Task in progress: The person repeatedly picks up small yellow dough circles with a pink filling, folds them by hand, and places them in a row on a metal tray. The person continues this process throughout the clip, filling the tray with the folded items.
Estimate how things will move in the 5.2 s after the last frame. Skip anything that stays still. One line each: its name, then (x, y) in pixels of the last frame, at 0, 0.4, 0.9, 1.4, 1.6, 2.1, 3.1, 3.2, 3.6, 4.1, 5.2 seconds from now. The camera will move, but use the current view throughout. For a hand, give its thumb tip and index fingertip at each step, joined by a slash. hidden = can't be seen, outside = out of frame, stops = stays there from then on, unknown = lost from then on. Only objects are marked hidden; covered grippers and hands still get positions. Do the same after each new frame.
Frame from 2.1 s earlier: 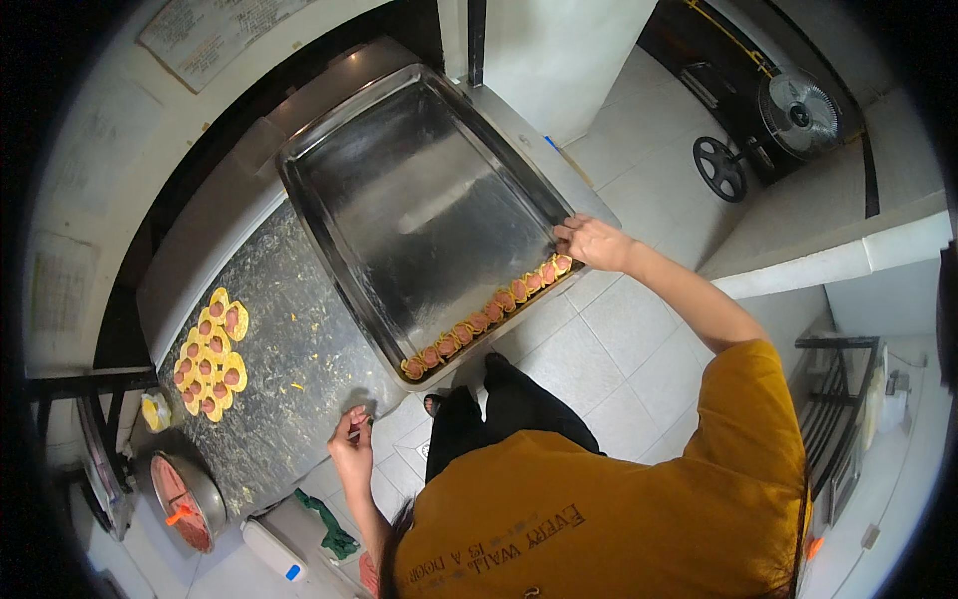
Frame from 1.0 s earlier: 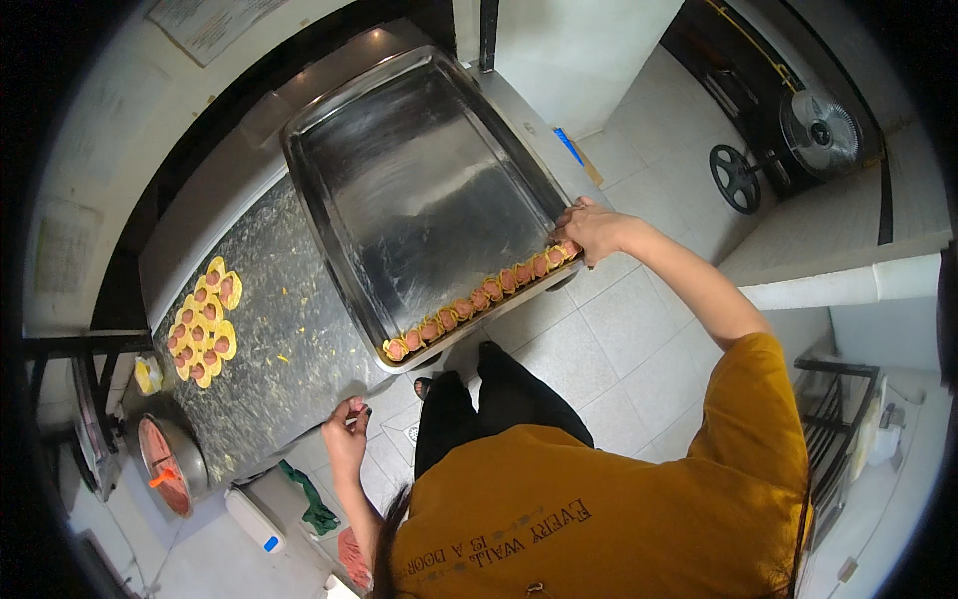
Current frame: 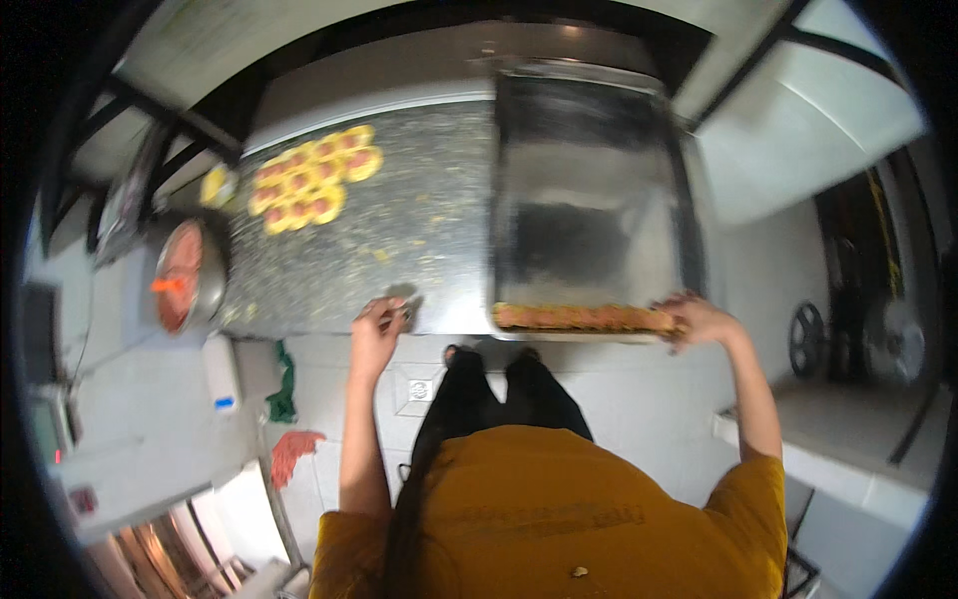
yellow dough wrapper with pink filling: (277, 217) (277, 217) (327, 238) (322, 270) (324, 272) (326, 270) (347, 290) stops
left hand: (399, 316)/(398, 303) (322, 229)/(318, 237) (323, 250)/(321, 248) (323, 285)/(323, 267) (325, 287)/(326, 271) (332, 284)/(332, 270) (360, 304)/(354, 297) (362, 302)/(356, 292) (370, 309)/(366, 292) (367, 309)/(364, 293) (362, 308)/(361, 290)
right hand: (677, 357)/(655, 309) (578, 312)/(558, 268) (378, 340)/(373, 316) (361, 272)/(359, 258) (360, 269)/(360, 260) (352, 276)/(347, 261) (381, 299)/(373, 281) (382, 299)/(373, 284) stops

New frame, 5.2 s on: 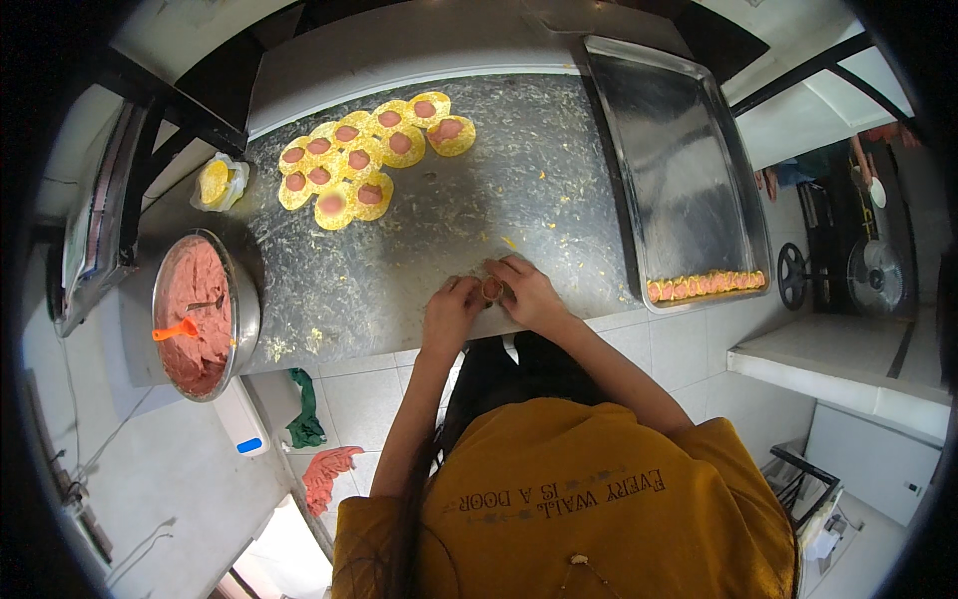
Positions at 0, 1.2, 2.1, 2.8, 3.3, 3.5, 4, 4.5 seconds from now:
yellow dough wrapper with pink filling: (491, 288) (494, 281) (677, 233) (636, 275) (640, 268) (640, 269) (639, 269) (653, 272)
yellow dough wrapper with pink filling: (332, 207) (332, 207) (324, 210) (336, 230) (338, 230) (338, 229) (339, 229) (339, 241)
left hand: (479, 302)/(475, 281) (483, 292)/(480, 272) (323, 227)/(314, 233) (339, 245)/(329, 252) (340, 247)/(330, 249) (339, 247)/(330, 250) (335, 245)/(327, 251) (329, 247)/(330, 235)
right hand: (504, 294)/(493, 280) (504, 287)/(493, 271) (674, 242)/(674, 223) (645, 275)/(629, 264) (645, 267)/(629, 248) (650, 263)/(632, 246) (647, 262)/(636, 256) (653, 225)/(641, 208)

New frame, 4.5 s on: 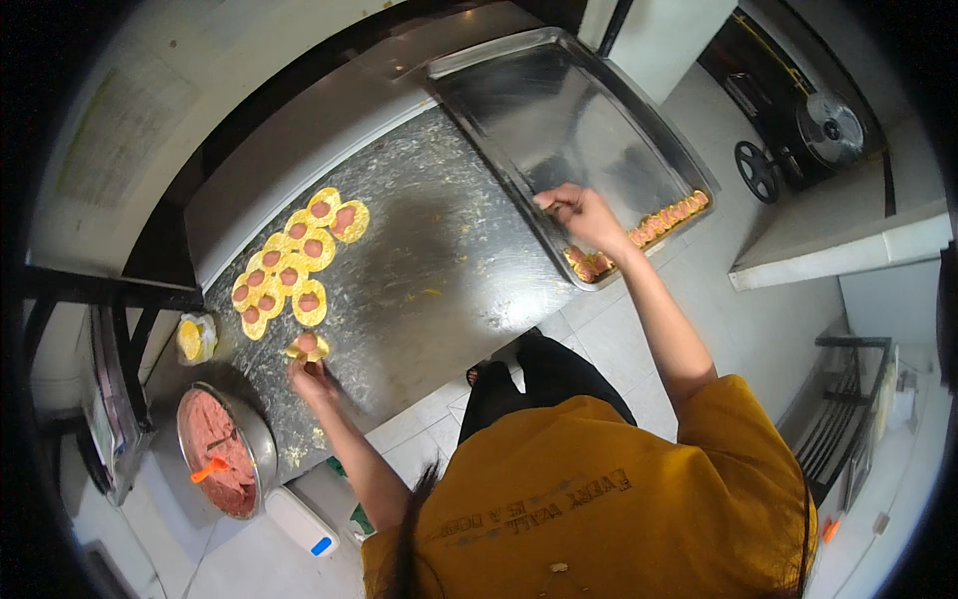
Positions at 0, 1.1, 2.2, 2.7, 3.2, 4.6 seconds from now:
yellow dough wrapper with pink filling: (307, 347) (428, 336) (439, 324) (449, 330) stops
left hand: (301, 355)/(300, 344) (419, 350)/(410, 342) (440, 342)/(433, 333) (457, 340)/(442, 328) (467, 340)/(451, 324) (456, 338)/(447, 326)
right hand: (557, 210)/(538, 200) (449, 317)/(440, 306) (466, 316)/(448, 303) (467, 328)/(450, 315) stops

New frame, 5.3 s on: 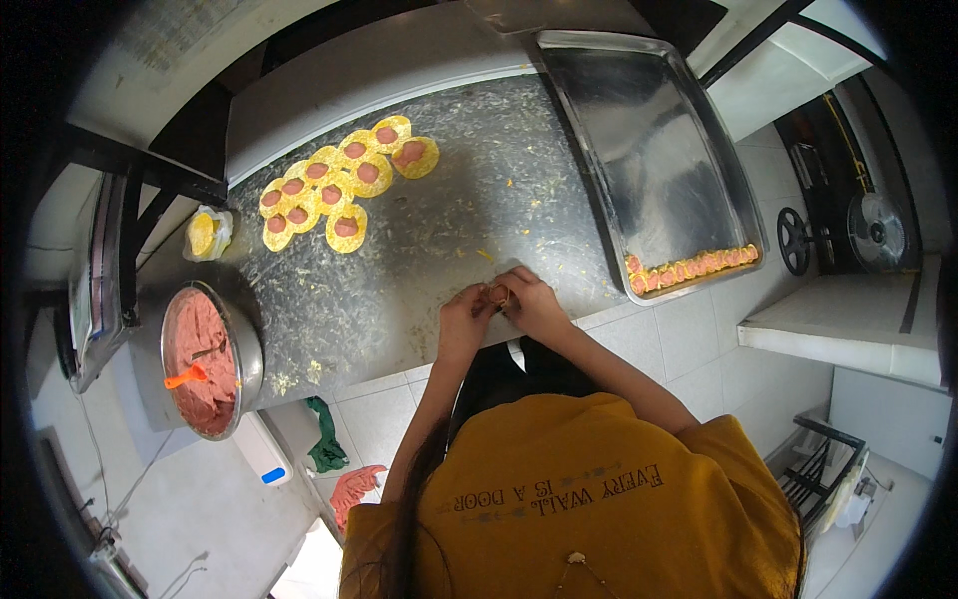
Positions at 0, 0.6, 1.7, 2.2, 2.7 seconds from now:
yellow dough wrapper with pink filling: (498, 297) (502, 297) (635, 262) (633, 262) hidden
left hand: (493, 305)/(489, 287) (405, 288)/(403, 280) (337, 252)/(328, 258) (338, 258)/(332, 263) (336, 261)/(332, 258)
right hand: (506, 299)/(500, 287) (511, 298)/(499, 287) (645, 265)/(629, 251) (640, 263)/(630, 252) (602, 241)/(579, 219)

